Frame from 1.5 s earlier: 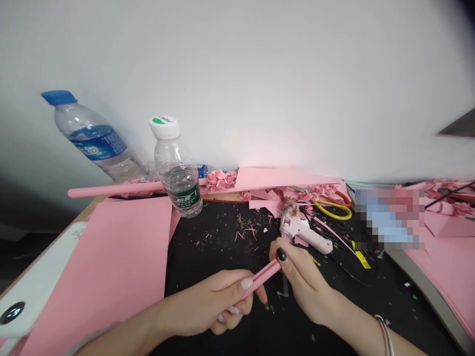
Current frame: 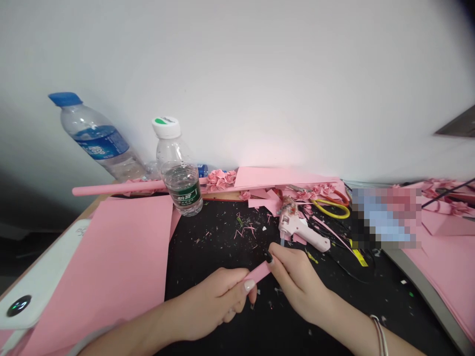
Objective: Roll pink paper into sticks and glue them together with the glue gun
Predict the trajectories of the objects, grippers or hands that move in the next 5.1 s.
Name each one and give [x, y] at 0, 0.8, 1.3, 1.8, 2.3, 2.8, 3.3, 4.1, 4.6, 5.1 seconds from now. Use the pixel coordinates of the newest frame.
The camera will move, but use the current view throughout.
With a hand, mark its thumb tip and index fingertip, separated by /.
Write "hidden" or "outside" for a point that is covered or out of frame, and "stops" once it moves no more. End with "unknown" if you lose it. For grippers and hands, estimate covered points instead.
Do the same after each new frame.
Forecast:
short pink rolled paper sticks: [243, 288] [246, 282] [243, 298] [237, 288] [251, 261] [250, 255] [251, 253] [249, 251] [248, 255] [247, 250]
left hand: [255, 277]/[254, 306] [254, 272]/[253, 301] [262, 283]/[257, 299] [248, 259]/[248, 269] [244, 264]/[240, 263] [234, 250]/[238, 253] [233, 250]/[230, 263] [232, 248]/[233, 254] [232, 250]/[232, 259] [229, 242]/[230, 251]
right hand: [267, 257]/[280, 276] [275, 249]/[290, 271] [267, 262]/[288, 282] [276, 250]/[277, 273] [264, 267]/[261, 270] [266, 257]/[261, 252] [268, 254]/[268, 250] [268, 254]/[267, 250] [264, 260]/[262, 251] [282, 252]/[269, 243]

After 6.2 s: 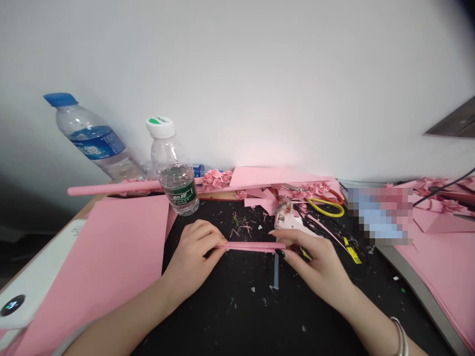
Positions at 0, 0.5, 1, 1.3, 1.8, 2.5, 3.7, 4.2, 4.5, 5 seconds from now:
short pink rolled paper sticks: [242, 246] [240, 257] [233, 249] [234, 248] [230, 240] [220, 233] [225, 237] stops
pale pink hot glue gun: [290, 221] [290, 221] [290, 221] [290, 221] [289, 222] [290, 226] [283, 234] [281, 236] [282, 234] [284, 232]
left hand: [223, 240]/[224, 250] [236, 254]/[250, 244] [229, 250]/[244, 238] [228, 249]/[244, 236] [228, 244]/[236, 228] [220, 235]/[220, 231] [224, 238]/[224, 243] stops
right hand: [285, 247]/[275, 234] [268, 283]/[266, 259] [284, 257]/[278, 242] [285, 255]/[278, 243] [298, 233]/[297, 216] [290, 236]/[285, 233] [282, 244]/[277, 243] [280, 246]/[274, 243] [282, 243]/[284, 249] [283, 242]/[294, 255]

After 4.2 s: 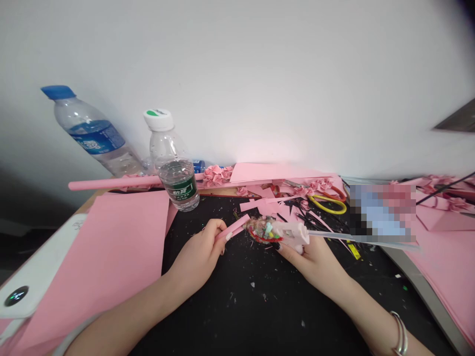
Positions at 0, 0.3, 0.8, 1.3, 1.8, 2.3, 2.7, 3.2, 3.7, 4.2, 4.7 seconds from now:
right hand: [280, 242]/[274, 239] [282, 239]/[284, 246] [283, 238]/[294, 251] [285, 238]/[292, 249] [278, 245]/[285, 256] [283, 240]/[291, 253] [280, 242]/[280, 248] [279, 242]/[283, 252] stops

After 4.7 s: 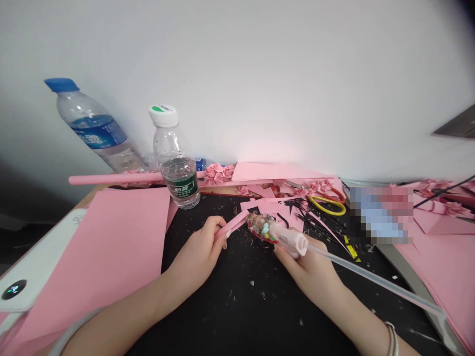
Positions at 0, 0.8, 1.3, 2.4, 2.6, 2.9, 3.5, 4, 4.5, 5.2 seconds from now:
short pink rolled paper sticks: [226, 230] [227, 234] [233, 249] [237, 258] stops
pale pink hot glue gun: [279, 234] [303, 226] [303, 243] [292, 243] [291, 242] [300, 244] [301, 245] [299, 245] [292, 241] [286, 240]
left hand: [224, 232]/[225, 232] [223, 231]/[224, 236] [228, 242]/[228, 252] [231, 250]/[230, 259] [233, 252]/[233, 261] [229, 249]/[231, 257] [231, 251]/[232, 258] [232, 252]/[233, 258] stops
right hand: [276, 246]/[282, 254] [305, 237]/[301, 245] [309, 254]/[298, 243] [297, 250]/[296, 258] [296, 249]/[296, 258] [309, 253]/[304, 255] [308, 252]/[301, 251] [304, 252]/[297, 252] [300, 249]/[296, 252] [292, 248]/[297, 260]

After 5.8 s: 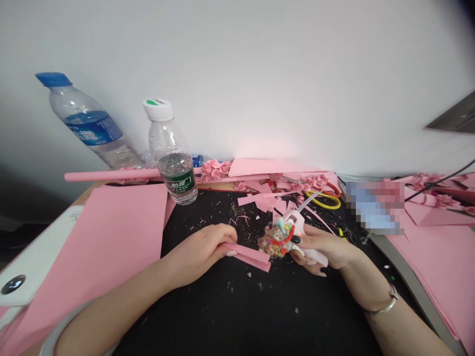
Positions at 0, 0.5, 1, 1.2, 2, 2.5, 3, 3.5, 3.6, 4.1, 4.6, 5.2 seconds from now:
short pink rolled paper sticks: [235, 250] [235, 249] [236, 252] [236, 253] [235, 251] [224, 220] stops
pale pink hot glue gun: [289, 233] [282, 232] [289, 234] [279, 234] [282, 232] [292, 210] [276, 224] [274, 228] [268, 234] [267, 235] [267, 235] [277, 217]
left hand: [231, 243]/[233, 247] [230, 241]/[233, 242] [232, 244]/[234, 245] [233, 246]/[234, 245] [231, 244]/[233, 245] [219, 220]/[223, 216] [220, 223]/[222, 216] [221, 225]/[223, 221] [221, 225]/[223, 221] [221, 225]/[223, 221] [222, 224]/[223, 223] [222, 223]/[223, 217]
right hand: [294, 241]/[294, 246] [288, 238]/[287, 246] [294, 241]/[290, 244] [287, 241]/[288, 252] [290, 240]/[289, 248] [291, 218]/[288, 230] [275, 234]/[278, 240] [272, 238]/[274, 240] [270, 240]/[272, 242] [269, 241]/[271, 241] [270, 240]/[273, 242] [280, 228]/[278, 214]

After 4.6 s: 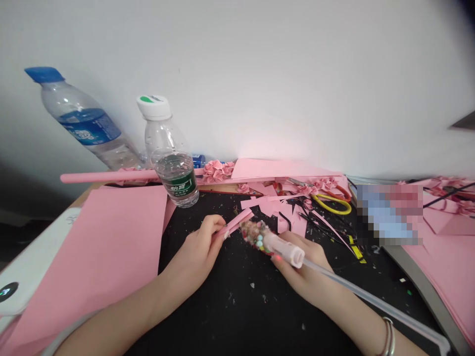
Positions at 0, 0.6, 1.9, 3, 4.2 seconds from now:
short pink rolled paper sticks: [227, 228] [225, 228] [235, 265] [234, 259] [229, 259]
pale pink hot glue gun: [273, 243] [283, 224] [270, 226] stops
left hand: [224, 231]/[225, 229] [224, 231]/[225, 224] [238, 266]/[244, 265] [238, 260]/[244, 262] [239, 262]/[251, 265]
right hand: [276, 250]/[279, 252] [287, 236]/[285, 221] [272, 262]/[271, 262] [269, 261]/[260, 264] [263, 262]/[262, 270]

